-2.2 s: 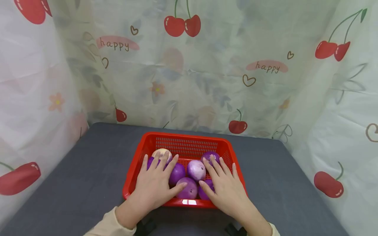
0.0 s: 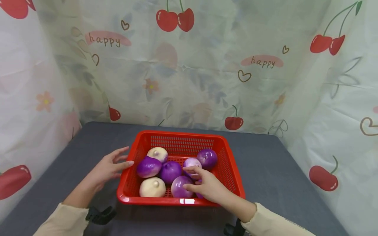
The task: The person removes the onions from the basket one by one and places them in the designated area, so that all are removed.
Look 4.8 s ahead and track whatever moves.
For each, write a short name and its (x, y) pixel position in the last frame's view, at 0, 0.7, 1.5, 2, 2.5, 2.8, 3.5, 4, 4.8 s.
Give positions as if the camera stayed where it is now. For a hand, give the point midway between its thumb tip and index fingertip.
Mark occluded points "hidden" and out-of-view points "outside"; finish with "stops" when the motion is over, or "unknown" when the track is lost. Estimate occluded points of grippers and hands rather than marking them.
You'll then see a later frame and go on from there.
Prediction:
cream-topped onion with purple base: (182, 187) (182, 187) (182, 187) (183, 185) (199, 157) (217, 140) (246, 136) (245, 149) (242, 152)
right hand: (183, 174) (182, 178) (178, 183) (179, 180) (199, 153) (218, 136) (247, 135) (246, 148) (243, 152)

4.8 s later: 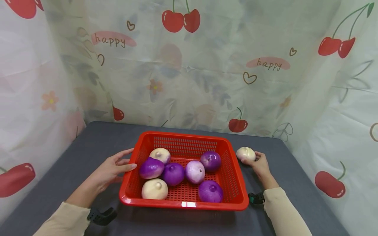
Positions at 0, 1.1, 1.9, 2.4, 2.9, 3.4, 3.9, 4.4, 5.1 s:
right hand: (247, 155) (248, 156) (248, 156) (247, 156) (248, 155) (251, 153) (251, 137) (223, 156) (206, 173)

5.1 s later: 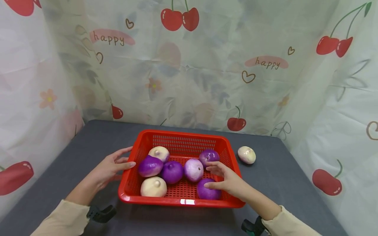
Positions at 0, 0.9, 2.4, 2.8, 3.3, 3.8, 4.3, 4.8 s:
deep purple onion: (209, 189) (203, 189) (220, 150) (244, 132) (264, 133) (270, 145) (269, 156) (266, 157)
right hand: (205, 171) (201, 183) (219, 145) (244, 130) (264, 130) (270, 142) (270, 154) (266, 156)

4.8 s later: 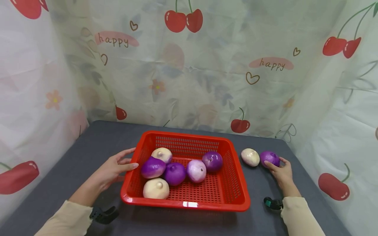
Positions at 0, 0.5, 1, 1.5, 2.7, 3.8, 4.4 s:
right hand: (270, 158) (269, 158) (269, 158) (269, 158) (276, 154) (223, 144) (202, 155)

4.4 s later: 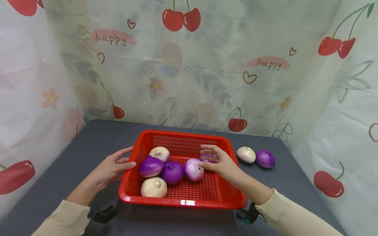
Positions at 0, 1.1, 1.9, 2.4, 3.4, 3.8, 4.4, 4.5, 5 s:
purple onion with pale base: (194, 170) (194, 169) (194, 177) (198, 172) (258, 136) (271, 137) (285, 144) (287, 145) (292, 153)
right hand: (199, 153) (196, 164) (191, 174) (196, 168) (256, 133) (270, 136) (283, 144) (284, 144) (290, 151)

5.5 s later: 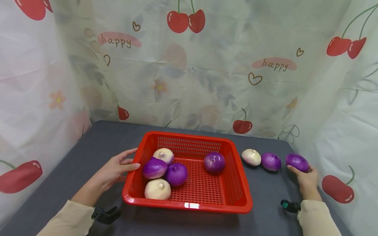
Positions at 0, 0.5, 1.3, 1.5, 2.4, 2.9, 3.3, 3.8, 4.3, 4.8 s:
right hand: (295, 162) (291, 165) (291, 167) (291, 167) (291, 167) (292, 167) (297, 161) (283, 131) (236, 114) (189, 129)

